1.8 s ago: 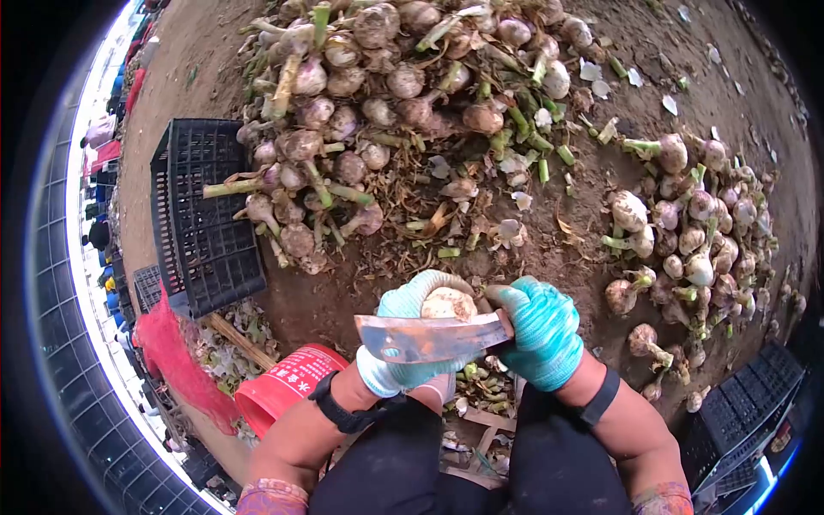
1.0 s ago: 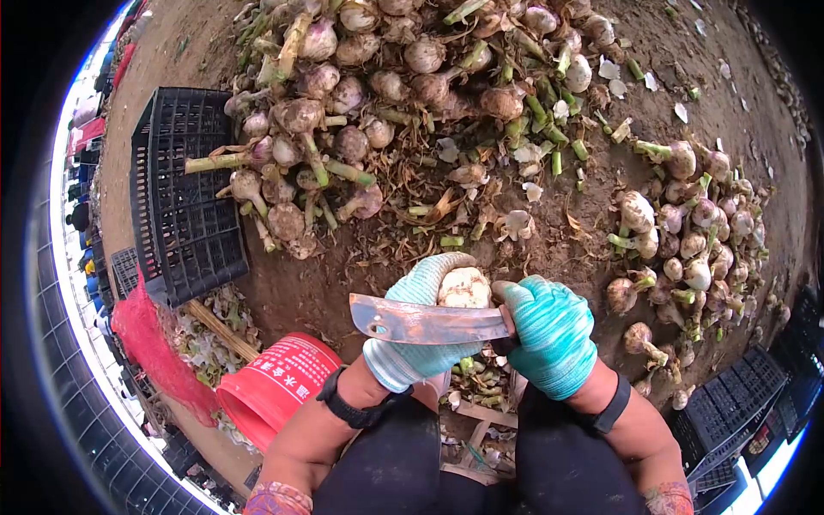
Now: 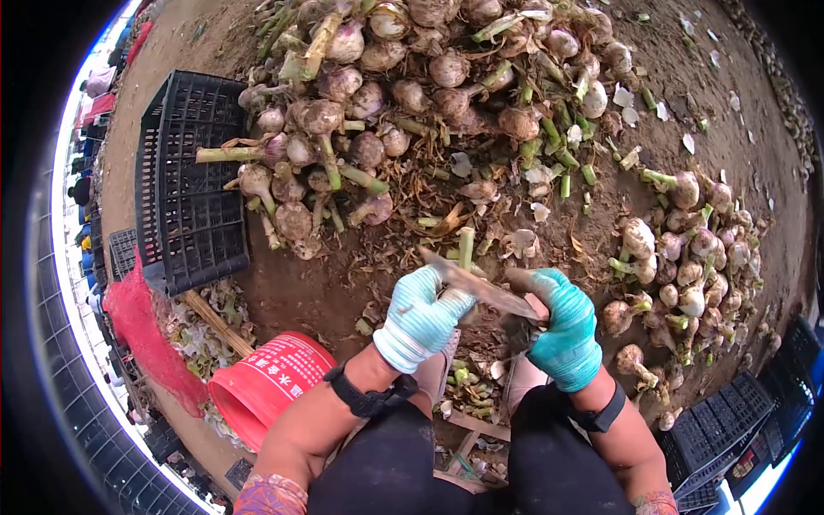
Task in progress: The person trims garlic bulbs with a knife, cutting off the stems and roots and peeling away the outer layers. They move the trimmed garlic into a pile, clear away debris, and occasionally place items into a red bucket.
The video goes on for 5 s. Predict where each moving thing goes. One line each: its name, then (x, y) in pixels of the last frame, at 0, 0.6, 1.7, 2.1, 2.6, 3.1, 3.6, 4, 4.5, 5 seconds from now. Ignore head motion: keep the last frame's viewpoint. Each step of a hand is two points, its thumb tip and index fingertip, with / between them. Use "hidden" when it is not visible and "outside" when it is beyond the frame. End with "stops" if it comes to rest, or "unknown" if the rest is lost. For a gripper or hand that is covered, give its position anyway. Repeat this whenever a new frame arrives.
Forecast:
curved knife with wooden handle: (487, 288) (572, 240) (487, 264) (518, 235) (505, 253) (580, 228) (470, 290) (579, 258) (505, 262) (525, 252)
brownish garlic bulb with green stem: (322, 116) (322, 116) (464, 319) (485, 292) (444, 274) hidden hidden hidden hidden hidden
garlic bulb with thin stem: hidden hidden (437, 154) (437, 154) (437, 154) (431, 154) (502, 253) (504, 371) (471, 283) (474, 277)
left hand: (472, 290)/(478, 280) (411, 238)/(399, 196) (487, 358)/(477, 299) (502, 342)/(473, 244) (459, 281)/(453, 262) (450, 159)/(399, 158) (520, 304)/(502, 233) (498, 405)/(518, 349) (499, 315)/(468, 247) (466, 247)/(470, 232)
right hand: (509, 315)/(514, 274) (556, 280)/(566, 258) (523, 291)/(523, 277) (501, 309)/(496, 285) (545, 287)/(544, 261) (559, 268)/(564, 247) (530, 294)/(535, 273) (579, 259)/(578, 248) (505, 302)/(513, 272) (497, 312)/(496, 261)

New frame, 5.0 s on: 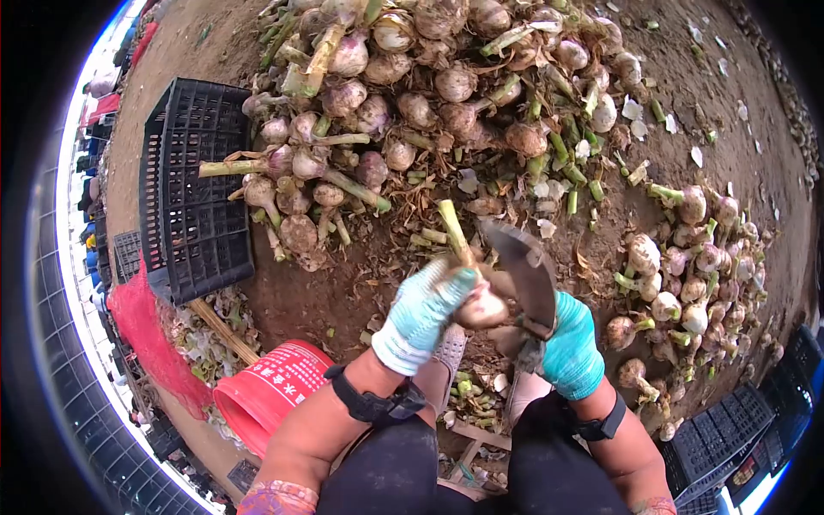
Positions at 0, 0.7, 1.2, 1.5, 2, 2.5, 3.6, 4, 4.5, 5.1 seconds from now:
curved knife with wooden handle: (530, 277) (596, 242) (584, 241) (460, 325) (480, 348) (564, 266) (599, 253) (557, 270) (451, 348) (540, 264)
muddy round garlic bulb: (299, 233) (299, 233) (313, 231) (469, 289) (491, 317) (523, 328) hidden hidden hidden hidden
muddy garlic bulb with loose skin: (312, 257) (312, 257) (312, 257) (312, 257) (312, 257) (312, 257) (312, 257) (348, 262) (478, 314) (499, 324)
left hand: (471, 273)/(476, 253) (437, 270)/(414, 216) (326, 253)/(293, 213) (487, 327)/(465, 260) (506, 356)/(499, 302) (540, 379)/(535, 292) (369, 272)/(348, 236) (351, 282)/(330, 235) (497, 365)/(486, 289) (515, 370)/(498, 274)
right hand: (501, 337)/(501, 286) (576, 289)/(574, 270) (550, 294)/(553, 272) (517, 338)/(519, 304) (520, 329)/(526, 301) (545, 335)/(536, 319) (573, 294)/(578, 280) (538, 313)/(544, 288) (508, 350)/(506, 324) (512, 335)/(512, 306)

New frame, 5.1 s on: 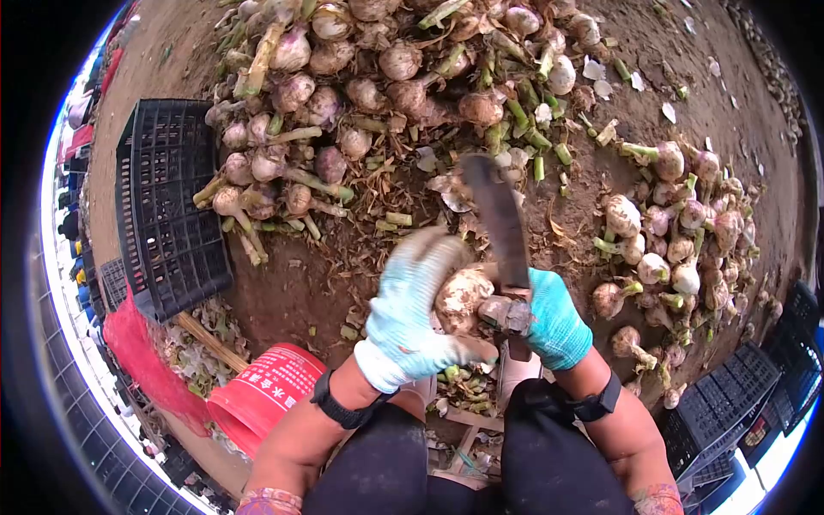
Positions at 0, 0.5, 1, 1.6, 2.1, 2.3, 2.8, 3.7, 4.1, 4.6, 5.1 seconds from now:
curved knife with wooden handle: (503, 232) (468, 281) (574, 208) (418, 319) (581, 220) (488, 232) (448, 290) (521, 244) (509, 238) (438, 329) (441, 356)
muddy garlic bulb with loose skin: (465, 300) (426, 293) hidden hidden hidden hidden hidden hidden hidden hidden hidden
small tan garlic bulb: (296, 198) (296, 198) (296, 198) (426, 280) (442, 329) (460, 302) (419, 295) hidden hidden hidden hidden
garlic bulb with long thick stem: (268, 165) (268, 165) (268, 165) (268, 165) (268, 165) (268, 165) (268, 165) (359, 296) (448, 298) (437, 286) (455, 309)
left hand: (489, 348)/(456, 246) (440, 301)/(432, 279) (319, 215)/(286, 210) (455, 311)/(437, 255) (474, 371)/(459, 304) (483, 332)/(461, 249) (446, 304)/(438, 270) (374, 302)/(350, 293) (450, 341)/(439, 264) (461, 340)/(447, 262) (461, 338)/(467, 292)
right hand: (481, 311)/(479, 281) (503, 290)/(500, 260) (547, 259)/(549, 241) (486, 314)/(475, 278) (562, 264)/(556, 251) (474, 307)/(467, 282) (491, 297)/(485, 265) (501, 290)/(512, 265) (465, 322)/(470, 279) (499, 323)/(496, 283) (495, 334)/(496, 301)

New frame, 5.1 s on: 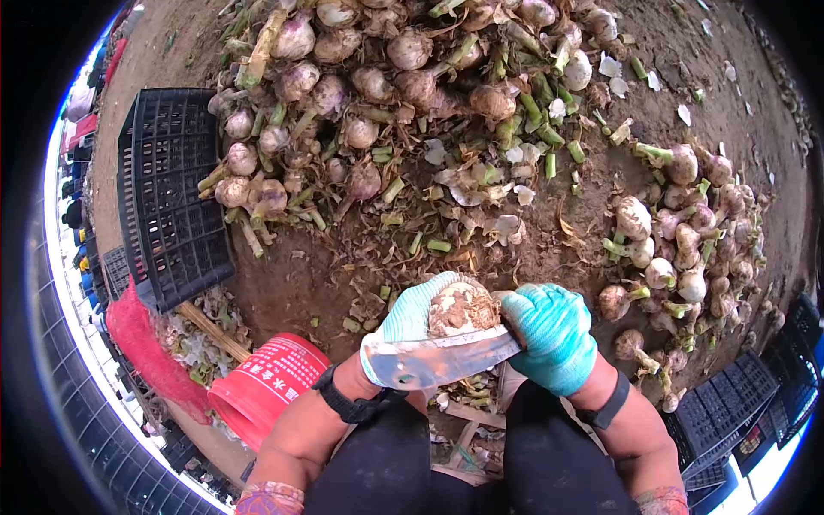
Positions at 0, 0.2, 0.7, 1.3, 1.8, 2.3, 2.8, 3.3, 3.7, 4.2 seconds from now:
curved knife with wooden handle: (444, 358) (489, 294) (546, 239) (517, 303) (741, 399) hidden outside (273, 434) (272, 410) (286, 377)
garlic bulb with long thick stem: (461, 313) (452, 342) (492, 302) (453, 328) (729, 438) hidden hidden hidden hidden hidden
left hand: (466, 341)/(474, 293) (443, 343)/(473, 321) (499, 344)/(462, 242) (473, 340)/(481, 305) (662, 483)/(710, 373) outside outside (283, 444)/(288, 444) (274, 425)/(277, 418) (287, 386)/(288, 375)
right hand: (500, 336)/(503, 304) (512, 280)/(511, 262) (506, 316)/(502, 279) (538, 312)/(540, 292) (705, 409)/(713, 402) unknown

